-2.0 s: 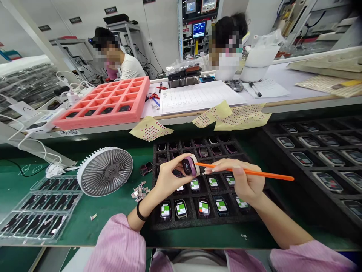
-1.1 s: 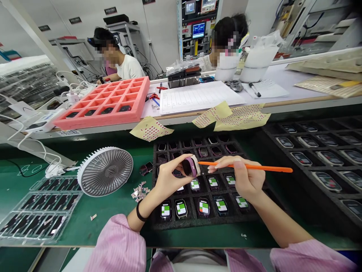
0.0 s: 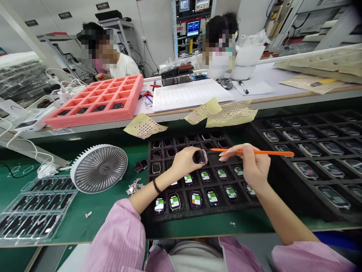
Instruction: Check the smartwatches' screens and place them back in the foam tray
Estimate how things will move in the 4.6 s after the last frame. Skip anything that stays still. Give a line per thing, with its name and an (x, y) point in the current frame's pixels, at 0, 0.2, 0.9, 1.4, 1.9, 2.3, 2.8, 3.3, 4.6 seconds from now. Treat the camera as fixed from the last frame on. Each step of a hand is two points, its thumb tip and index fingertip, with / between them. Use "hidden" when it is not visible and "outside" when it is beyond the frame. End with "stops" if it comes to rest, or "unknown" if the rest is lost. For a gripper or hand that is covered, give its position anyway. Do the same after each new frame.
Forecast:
orange stick tool: (252, 152) (267, 162) (180, 175) (175, 178) (186, 159) (195, 151) stops
purple smartwatch: (198, 157) (201, 158) (184, 165) (184, 165) hidden hidden hidden hidden hidden
silver smartwatch: (204, 156) (205, 159) (200, 164) stops
purple smartwatch: hidden hidden (157, 185) (157, 185) (158, 166) (169, 156) (169, 156) (169, 155) (167, 153)
purple smartwatch: (174, 182) (174, 182) (174, 182) (169, 185) (173, 165) (183, 157) (183, 155) stops
left hand: (202, 165)/(200, 153) (207, 165)/(203, 155) (154, 190)/(154, 181) (156, 192)/(158, 181) (162, 176)/(159, 162) (171, 153)/(173, 148) (173, 154)/(173, 149) (170, 152)/(173, 148) (172, 157)/(171, 147)
right hand: (244, 147)/(226, 155) (258, 154)/(239, 160) (178, 179)/(173, 179) (168, 179)/(165, 179) (174, 162)/(171, 159) (184, 151)/(179, 151) (185, 151)/(181, 150) (183, 154)/(180, 149) (181, 162)/(181, 149)

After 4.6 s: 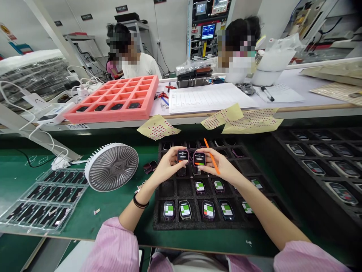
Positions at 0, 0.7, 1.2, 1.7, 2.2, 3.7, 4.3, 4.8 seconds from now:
purple smartwatch: (199, 159) (202, 160) (200, 158) (202, 160) (202, 162) (207, 160) (206, 160) (203, 160)
left hand: (189, 162)/(186, 150) (185, 154)/(188, 151) (189, 162)/(189, 150) (186, 156)/(188, 154) (190, 160)/(189, 157) (189, 159)/(190, 156) (188, 158)/(189, 154) (193, 171)/(191, 152)
right hand: (198, 167)/(197, 153) (201, 158)/(199, 154) (200, 164)/(198, 153) (201, 159)/(199, 154) (202, 157)/(198, 155) (201, 159)/(203, 155) (204, 154)/(202, 153) (204, 155)/(199, 153)

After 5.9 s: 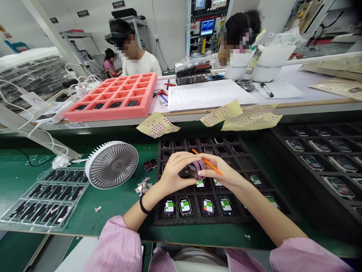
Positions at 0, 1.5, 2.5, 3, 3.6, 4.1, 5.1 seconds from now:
orange stick tool: (207, 162) (252, 173) (208, 163) (213, 163) (220, 158) (257, 157) (247, 171)
purple smartwatch: (193, 171) (194, 170) (188, 166) (185, 165) (178, 149) (226, 161) (228, 164)
purple smartwatch: (200, 167) (200, 167) (194, 163) (196, 162) (205, 157) (247, 157) (242, 161)
left hand: (200, 177)/(202, 161) (198, 175)/(200, 158) (198, 172)/(197, 153) (199, 172)/(197, 157) (182, 158)/(170, 149) (230, 167)/(226, 160) (173, 189)/(178, 182)
right hand: (198, 175)/(191, 161) (245, 160)/(220, 176) (191, 169)/(208, 166) (197, 166)/(211, 165) (206, 154)/(218, 162) (242, 154)/(257, 160) (235, 172)/(232, 171)

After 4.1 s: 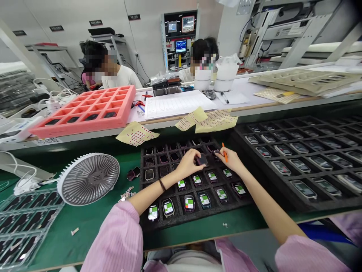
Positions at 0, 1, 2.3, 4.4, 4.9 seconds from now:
orange stick tool: (225, 153) (219, 167) (192, 149) (197, 144) (193, 150)
purple smartwatch: (182, 184) (182, 184) (168, 158) hidden (163, 157)
purple smartwatch: (197, 180) (197, 180) (182, 157) (187, 148) (181, 155)
left hand: (205, 165)/(201, 159) (156, 194)/(160, 187) (169, 152)/(172, 152) unknown
right hand: (213, 152)/(225, 156) (210, 169)/(208, 169) (183, 150)/(180, 152) (189, 154)/(182, 144) (183, 155)/(180, 149)

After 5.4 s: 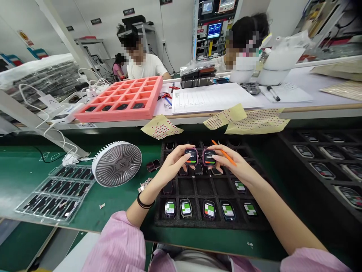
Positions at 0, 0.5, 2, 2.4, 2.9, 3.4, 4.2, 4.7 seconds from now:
left hand: (191, 154)/(194, 147) (196, 161)/(195, 149) (193, 155)/(196, 150) (195, 157)/(195, 150) (194, 154)/(194, 154) (196, 159)/(192, 149) (196, 159)/(195, 147) (194, 152)/(193, 154)
right hand: (212, 155)/(207, 150) (211, 156)/(207, 151) (212, 154)/(208, 150) (211, 156)/(208, 150) (211, 155)/(209, 153) (208, 164)/(206, 153) (210, 161)/(208, 150) (210, 154)/(210, 154)

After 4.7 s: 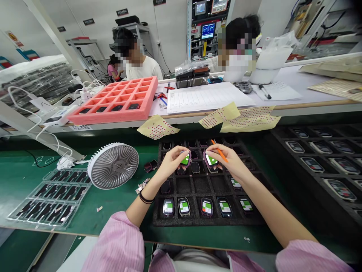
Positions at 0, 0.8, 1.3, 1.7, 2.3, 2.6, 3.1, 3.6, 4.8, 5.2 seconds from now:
orange stick tool: (221, 151) (216, 152) (219, 151) (218, 150) (220, 149) (218, 150) (211, 158) (213, 160) (251, 163) (251, 165)
purple smartwatch: (185, 159) (187, 158) (186, 159) (185, 155) (186, 155) (190, 156) (194, 166) (197, 169) (193, 162) (195, 162)
purple smartwatch: (211, 158) (205, 157) (212, 158) (206, 154) (207, 153) (204, 155) (200, 165) (204, 168) (200, 161) (201, 161)
left hand: (190, 152)/(189, 153) (191, 154)/(191, 152) (191, 152)/(191, 153) (187, 150)/(189, 147) (190, 154)/(190, 148) (197, 166)/(194, 148) (200, 171)/(202, 157) (202, 173)/(206, 157) (198, 170)/(198, 151) (198, 170)/(198, 152)
right hand: (205, 153)/(206, 153) (206, 154)/(202, 152) (205, 153)/(207, 152) (207, 157)/(203, 148) (209, 155)/(205, 146) (208, 152)/(202, 148) (200, 168)/(193, 153) (204, 171)/(196, 158) (243, 159)/(220, 165) (241, 161)/(218, 165)

